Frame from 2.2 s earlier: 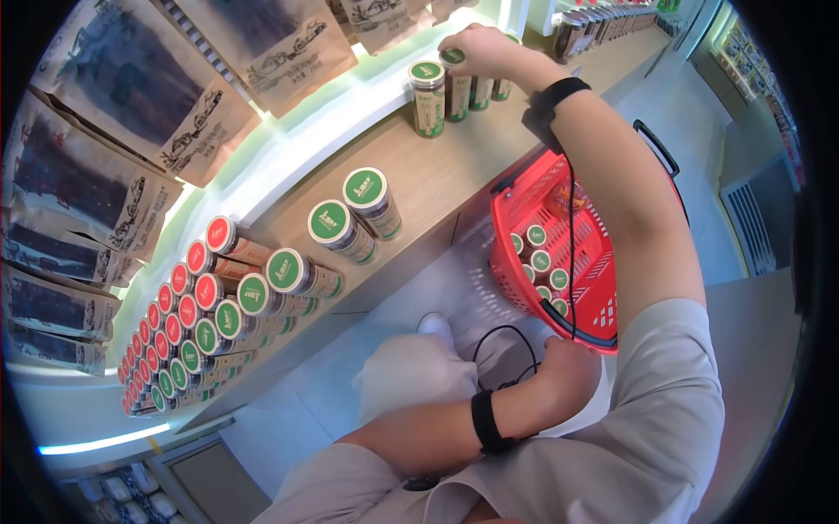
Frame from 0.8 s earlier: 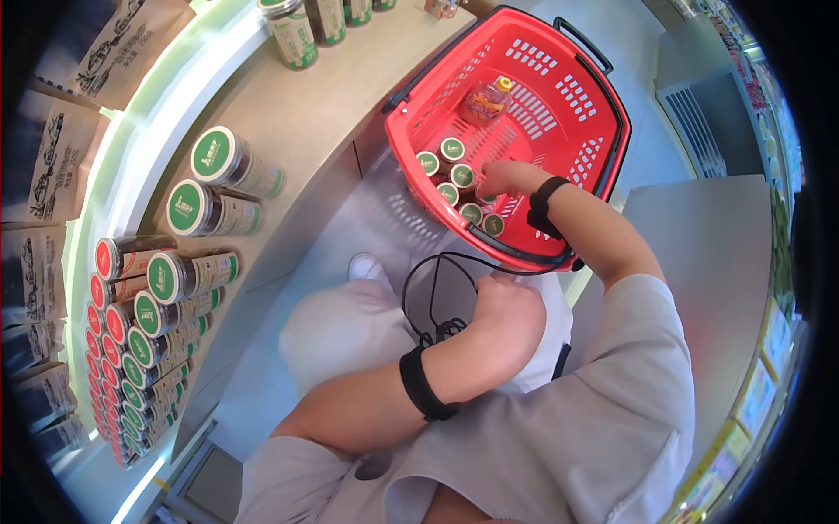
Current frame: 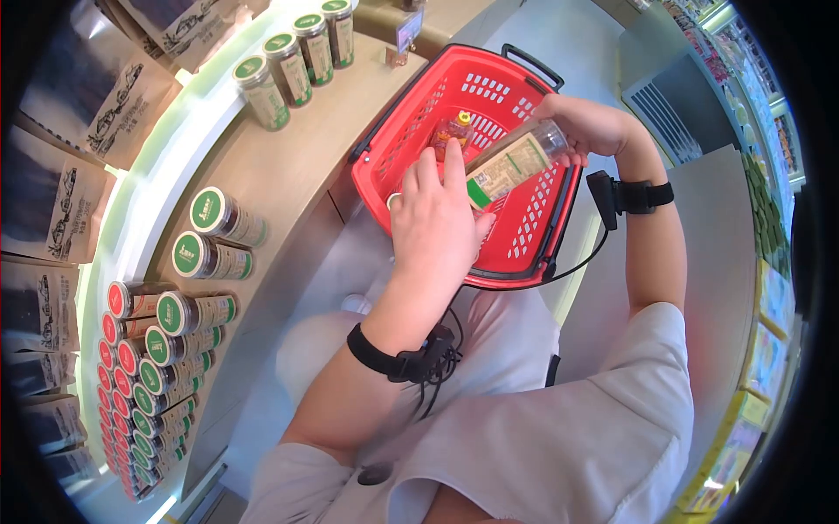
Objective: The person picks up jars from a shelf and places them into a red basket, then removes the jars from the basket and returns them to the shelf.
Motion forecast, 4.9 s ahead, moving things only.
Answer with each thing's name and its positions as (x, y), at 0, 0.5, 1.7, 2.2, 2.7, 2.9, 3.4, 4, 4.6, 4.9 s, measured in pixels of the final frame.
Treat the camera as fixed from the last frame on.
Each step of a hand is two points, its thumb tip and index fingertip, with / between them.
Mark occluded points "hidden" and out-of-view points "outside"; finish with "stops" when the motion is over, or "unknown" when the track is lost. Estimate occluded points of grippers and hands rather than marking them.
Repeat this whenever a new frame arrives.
green-lidded snack jar: (514, 164) (506, 134) (223, 131) (226, 137) stops
green-lidded snack jar: (418, 190) (418, 190) (418, 190) (418, 190) (418, 190) (416, 190) (463, 142) (471, 69) (181, 166) (197, 166)
left hand: (483, 212)/(456, 153) (445, 157)/(506, 167) (478, 331)/(480, 327) (482, 330)/(484, 326) (478, 344)/(482, 344) (475, 352)/(479, 353) (466, 202)/(427, 152) (487, 255)/(451, 203) (472, 324)/(470, 321) (491, 341)/(495, 335)
right hand: (533, 109)/(537, 146) (549, 57)/(510, 40) (216, 124)/(208, 99) (210, 114)/(194, 76) (430, 171)/(422, 152) (423, 200)/(411, 178) (478, 107)/(483, 120) (480, 8)/outside (152, 148)/(169, 115) (183, 163)/(185, 140)

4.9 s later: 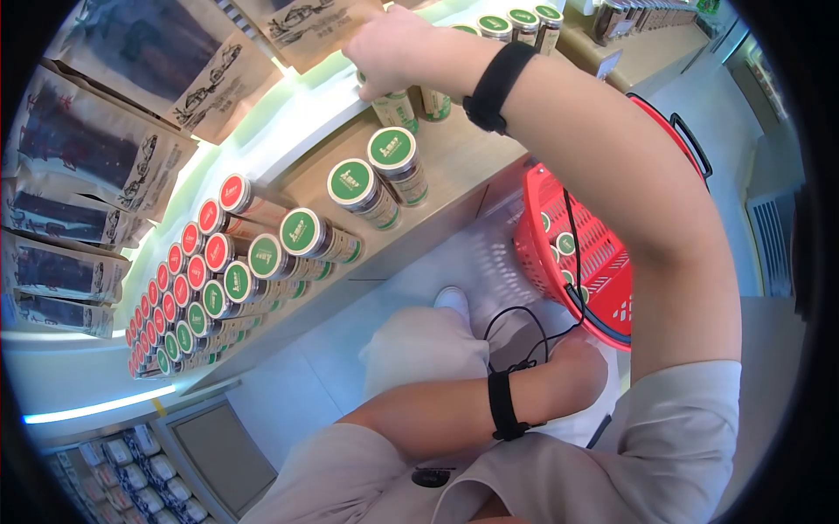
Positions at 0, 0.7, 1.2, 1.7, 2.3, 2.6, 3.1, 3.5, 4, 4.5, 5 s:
green-lidded snack jar: (565, 245) (565, 245) (565, 245) (565, 245) (565, 245) (565, 245) (565, 245) (565, 245) (565, 245) (566, 245) (647, 228)
left hand: (576, 387)/(580, 383) (585, 385)/(593, 379) (588, 385)/(589, 378) (576, 384)/(577, 381) (582, 383)/(581, 380) (590, 385)/(595, 375) (586, 390)/(594, 380) (575, 390)/(580, 387) (565, 390)/(557, 390) (561, 395)/(544, 390) (630, 293)/(625, 262)
right hand: (373, 92)/(381, 72) (382, 92)/(379, 65) (364, 73)/(379, 38) (434, 45)/(429, 17) (401, 90)/(375, 66) (403, 88)/(377, 65) (403, 88)/(378, 62) (453, 41)/(441, 12) (603, 147)/(598, 154) (554, 236)/(559, 233) (659, 200)/(652, 213)

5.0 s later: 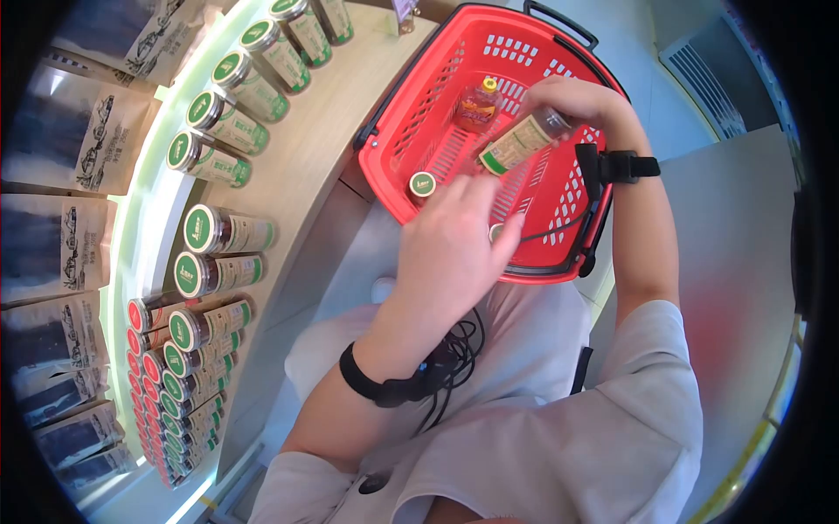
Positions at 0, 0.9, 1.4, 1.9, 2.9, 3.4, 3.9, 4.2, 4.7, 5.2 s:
green-lidded snack jar: (524, 141) (69, 129) (84, 252) (151, 222) (176, 210) (181, 208) stops
green-lidded snack jar: hidden hidden hidden hidden hidden hidden (499, 235) (498, 229) (554, 148) (564, 117)
left hand: (515, 239)/(493, 204) (551, 252)/(547, 236) (450, 279)/(457, 272) (504, 321)/(511, 311) (516, 318)/(519, 313) (495, 366)/(505, 363) (489, 395)/(503, 383) (500, 375)/(505, 371) (508, 212)/(468, 142) (442, 145)/(526, 156)

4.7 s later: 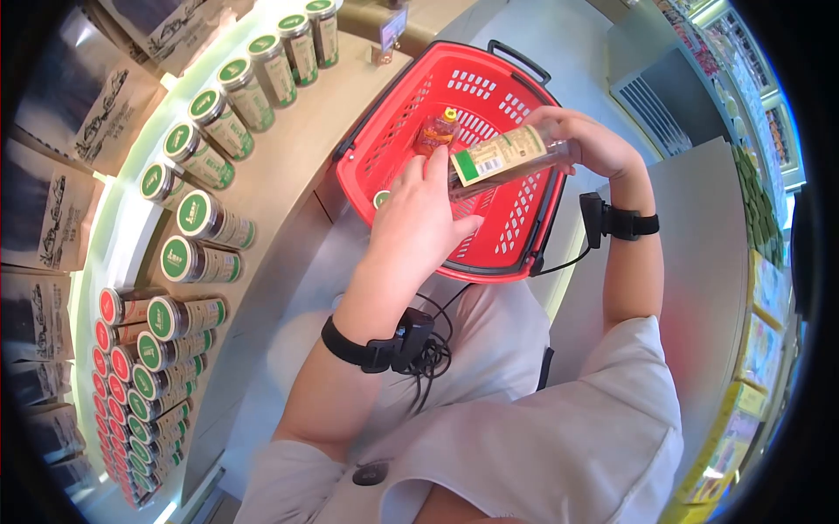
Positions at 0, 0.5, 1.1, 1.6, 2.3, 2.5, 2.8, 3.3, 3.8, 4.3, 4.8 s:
green-lidded snack jar: (509, 157) (512, 125) (130, 123) (80, 174) (141, 230) (149, 232) stops
green-lidded snack jar: (425, 243) (425, 243) (425, 243) (425, 243) (425, 243) (425, 243) (425, 243) (425, 243) (425, 243) (425, 243) (434, 216)
left hand: (471, 209)/(441, 153) (431, 145)/(489, 158) (483, 334)/(511, 317) (451, 324)/(446, 310) (470, 336)/(473, 325) (467, 336)/(469, 323) (471, 335)/(471, 323) (471, 334)/(469, 324) (469, 340)/(467, 335) (459, 351)/(458, 348) (455, 315)/(454, 308)
right hand: (547, 127)/(525, 134) (579, 58)/(546, 47) unknown

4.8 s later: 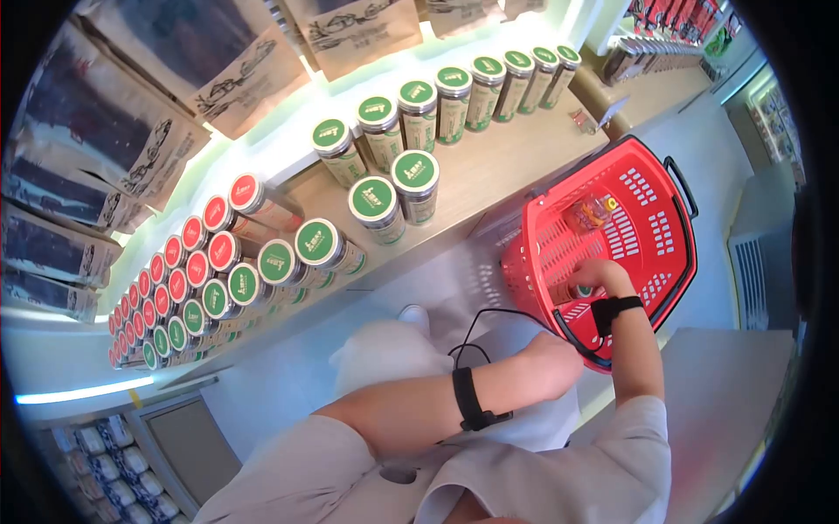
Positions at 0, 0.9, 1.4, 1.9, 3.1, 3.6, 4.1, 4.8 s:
green-lidded snack jar: (577, 288) (687, 289) (669, 229) (254, 147) (303, 179) (307, 174) stops
left hand: (555, 377)/(556, 371) (633, 253)/(659, 306) (600, 248)/(633, 285) (546, 380)/(551, 372) (547, 402)/(561, 389) (540, 409)/(547, 405) (539, 416)/(552, 409) (527, 418)/(522, 416)
right hand: (573, 285)/(576, 280) (741, 271)/(727, 227) (720, 187)/(703, 146) (227, 123)/(229, 67) (293, 174)/(272, 148) (419, 191)/(382, 147) (439, 184)/(413, 154) (549, 280)/(555, 274)

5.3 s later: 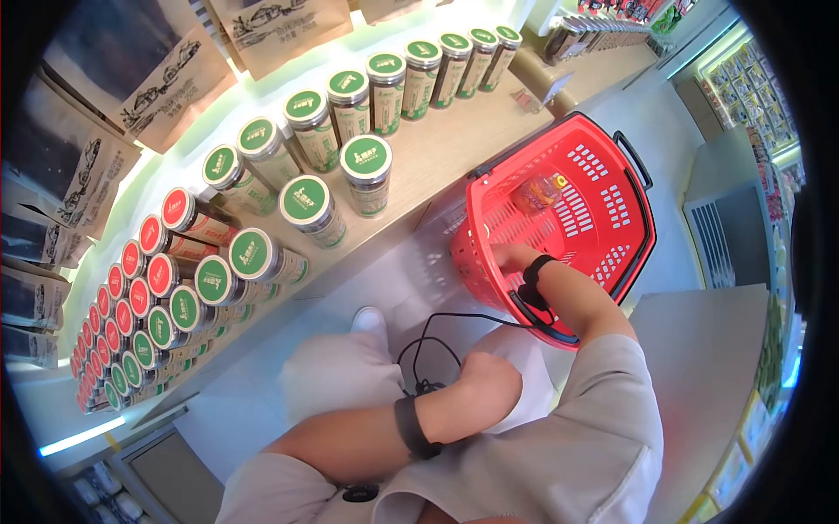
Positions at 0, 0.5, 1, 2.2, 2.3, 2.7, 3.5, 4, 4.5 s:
green-lidded snack jar: (505, 269) (545, 268) (625, 265) (609, 214) (598, 192) (532, 74) (521, 79) stops
left hand: (486, 403)/(491, 398) (499, 381)/(504, 372) (579, 305)/(575, 243) (555, 219)/(581, 239) (544, 208)/(569, 220) (598, 288)/(585, 260) (596, 341)/(580, 313) (571, 385)/(563, 363) (538, 406)/(524, 389)
right hand: (472, 268)/(466, 265) (497, 259)/(499, 252) (671, 246)/(659, 218) (663, 179)/(644, 149) (641, 151)/(624, 119) (539, 62)/(542, 22) (525, 67)/(527, 33) (536, 56)/(541, 25) (491, 247)/(475, 218)

